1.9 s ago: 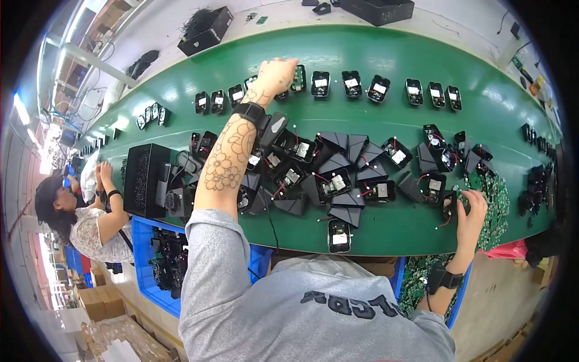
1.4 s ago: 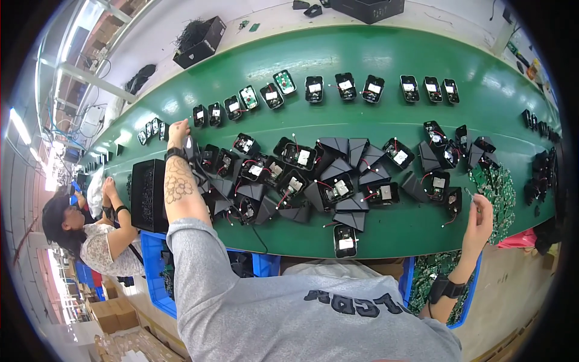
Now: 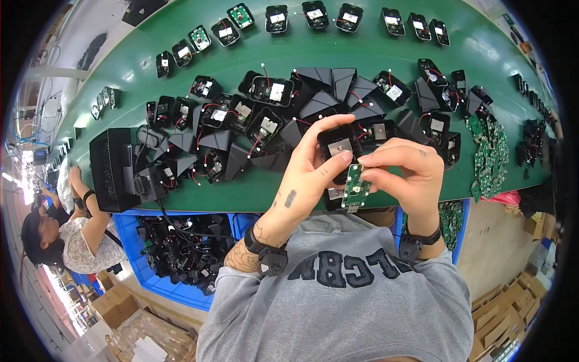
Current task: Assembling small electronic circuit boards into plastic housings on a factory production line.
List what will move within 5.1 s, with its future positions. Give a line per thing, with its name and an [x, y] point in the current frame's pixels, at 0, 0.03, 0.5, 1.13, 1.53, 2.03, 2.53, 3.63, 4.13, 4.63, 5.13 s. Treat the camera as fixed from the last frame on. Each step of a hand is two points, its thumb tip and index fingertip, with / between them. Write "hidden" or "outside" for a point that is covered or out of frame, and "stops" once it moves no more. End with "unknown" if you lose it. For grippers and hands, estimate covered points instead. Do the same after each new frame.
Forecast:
black plastic housing with wires: [338, 150] [339, 151] [345, 159] [346, 167] [351, 167] [357, 166] [366, 165] [368, 161] [361, 155] [354, 144] [342, 148]
small green circuit board: [355, 187] [355, 186] [365, 164] [361, 176] [362, 172] [361, 167] [370, 165] [369, 164] [362, 161] [354, 143] [342, 147]
left hand: [351, 157]/[348, 119] [351, 157]/[349, 120] [340, 173]/[352, 118] [335, 195]/[352, 116] [341, 204]/[353, 121] [369, 192]/[354, 117] [373, 191]/[350, 115] [365, 179]/[372, 147] [357, 171]/[351, 142] [356, 170]/[353, 119] [342, 176]/[343, 118]
right hand: [366, 174]/[365, 158] [366, 173]/[364, 157] [374, 152]/[372, 136] [369, 166]/[369, 151] [366, 161]/[368, 147] [366, 156]/[365, 140] [371, 151]/[377, 134] [363, 171]/[363, 129] [358, 165]/[362, 121] [352, 174]/[356, 163] [360, 179]/[359, 169]

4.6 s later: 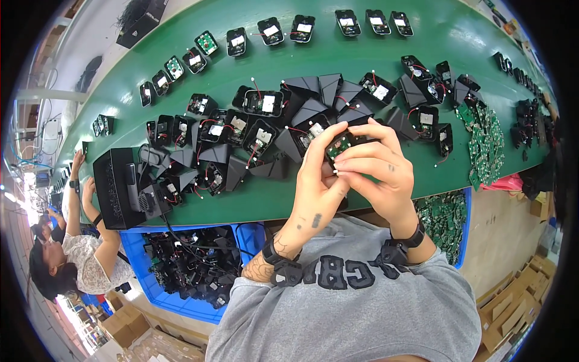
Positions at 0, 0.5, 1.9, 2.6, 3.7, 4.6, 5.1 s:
black plastic housing with wires: [342, 148] [331, 153] [333, 160] [339, 164] [340, 178] [354, 153] [356, 140]
small green circuit board: [341, 147] [331, 152] [337, 161] [349, 165] [340, 176] [356, 151] [343, 129]
left hand: [347, 172]/[338, 123] [333, 179]/[329, 124] [334, 170]/[316, 137] [345, 179]/[338, 141] [330, 179]/[344, 160] [364, 169]/[366, 139] [368, 157]/[354, 118]
right hand: [342, 177]/[345, 165] [351, 180]/[348, 170] [359, 169]/[356, 171] [359, 178]/[365, 177] [373, 215]/[365, 207] [373, 168]/[374, 161] [360, 173]/[367, 154]

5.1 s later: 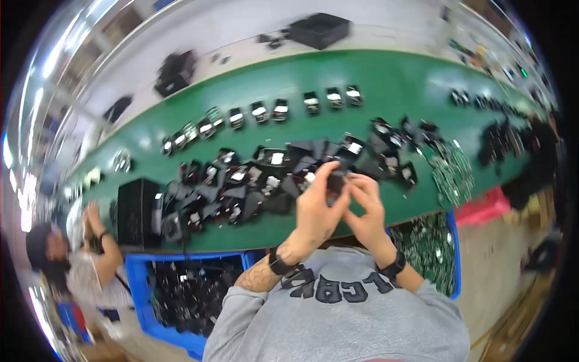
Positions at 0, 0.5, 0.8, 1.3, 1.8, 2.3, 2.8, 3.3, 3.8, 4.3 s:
black plastic housing with wires: [337, 180] [311, 159] [391, 90] [387, 94] stops
black plastic housing with wires: [167, 146] [167, 146] [167, 146] [167, 149] [151, 166] [265, 145] [321, 162] [326, 165] [330, 172] [333, 172]
small green circuit board: [329, 174] [313, 156] [391, 89] [388, 93] stops
small green circuit board: hidden hidden hidden hidden [426, 156] [429, 160] [430, 165] [366, 165] [353, 166] [355, 174]
left hand: [345, 188]/[333, 163] [306, 161]/[298, 145] [147, 140]/[149, 141] [156, 152]/[154, 150] [149, 165]/[149, 157] [250, 152]/[249, 134] [327, 159]/[321, 141] [331, 158]/[328, 140] [335, 165]/[331, 146] [336, 167]/[334, 146]
right hand: [342, 203]/[345, 187] [330, 170]/[331, 157] [394, 99]/[401, 88] [404, 95]/[416, 92] [439, 155]/[443, 152] [433, 161]/[436, 155] [431, 164]/[432, 154] [368, 147]/[364, 144] [355, 149]/[351, 147] [355, 153]/[352, 151]

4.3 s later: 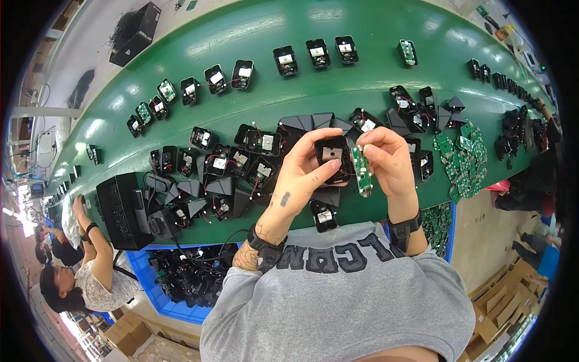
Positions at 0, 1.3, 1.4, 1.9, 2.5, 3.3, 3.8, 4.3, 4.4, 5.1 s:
black plastic housing with wires: [332, 158] [337, 155] [341, 155] [368, 152] [496, 146] hidden hidden hidden hidden hidden
black plastic housing with wires: [135, 126] [135, 126] [135, 126] [135, 126] [135, 126] [135, 126] [135, 126] [135, 126] [130, 129] [250, 168]
small green circuit board: [362, 171] [371, 167] [373, 169] hidden hidden hidden [446, 189] [381, 170] [381, 166] [337, 175]
left hand: [339, 165]/[336, 131] [336, 157]/[338, 124] [337, 160]/[342, 123] [372, 162]/[372, 123] [307, 178]/[314, 179] [264, 262]/[269, 257] [199, 147]/[203, 138] [135, 125]/[132, 129] [139, 123]/[137, 125] [269, 170]/[259, 134]
right hand: [366, 146]/[361, 141] [366, 144]/[355, 147] [369, 147]/[360, 147] [383, 161]/[380, 171] [506, 144]/[502, 149] [519, 179]/[519, 176] [450, 175]/[440, 177] [389, 165]/[385, 153] [386, 161]/[383, 150] [328, 166]/[313, 148]

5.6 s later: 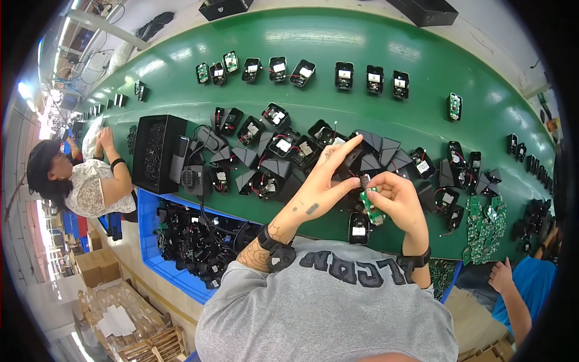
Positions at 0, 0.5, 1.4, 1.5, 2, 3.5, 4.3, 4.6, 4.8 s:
black plastic housing with wires: [353, 163] [366, 168] [381, 174] [380, 174] [383, 177] [386, 181] [388, 184] [384, 176] [373, 163]
small green circuit board: [372, 205] [403, 195] [396, 193] [391, 191] [397, 196] [386, 184] [384, 185] [379, 175] [368, 164]
left hand: [356, 184]/[360, 138] [361, 173]/[364, 142] [374, 175]/[377, 149] [374, 175]/[377, 149] [375, 176]/[378, 152] [385, 194]/[386, 157] [378, 196]/[393, 164] [379, 184]/[381, 154] [377, 174]/[368, 142]
right hand: [370, 194]/[369, 188] [406, 179]/[403, 169] [404, 178]/[404, 167] [402, 178]/[401, 168] [410, 181]/[404, 170] [394, 177]/[397, 166] [381, 189]/[381, 161] [384, 180]/[388, 155] [384, 186]/[389, 172]

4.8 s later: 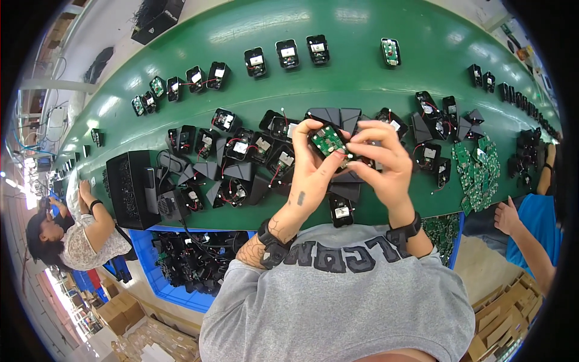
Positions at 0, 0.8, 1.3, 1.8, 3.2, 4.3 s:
black plastic housing with wires: [328, 145] [340, 153] [338, 152] [338, 155] [338, 152] [343, 170]
small green circuit board: [329, 144] [342, 153] [347, 157] hidden hidden [343, 170]
left hand: [342, 152]/[323, 119] [341, 162]/[330, 137] [343, 166]/[334, 138] [344, 168]/[336, 142] [345, 158]/[333, 134] [334, 152]/[343, 155]
right hand: [354, 162]/[354, 147] [366, 156]/[360, 158] [359, 164]/[362, 165] [361, 166]/[364, 164] [355, 154]/[357, 152] [362, 172]/[361, 166]

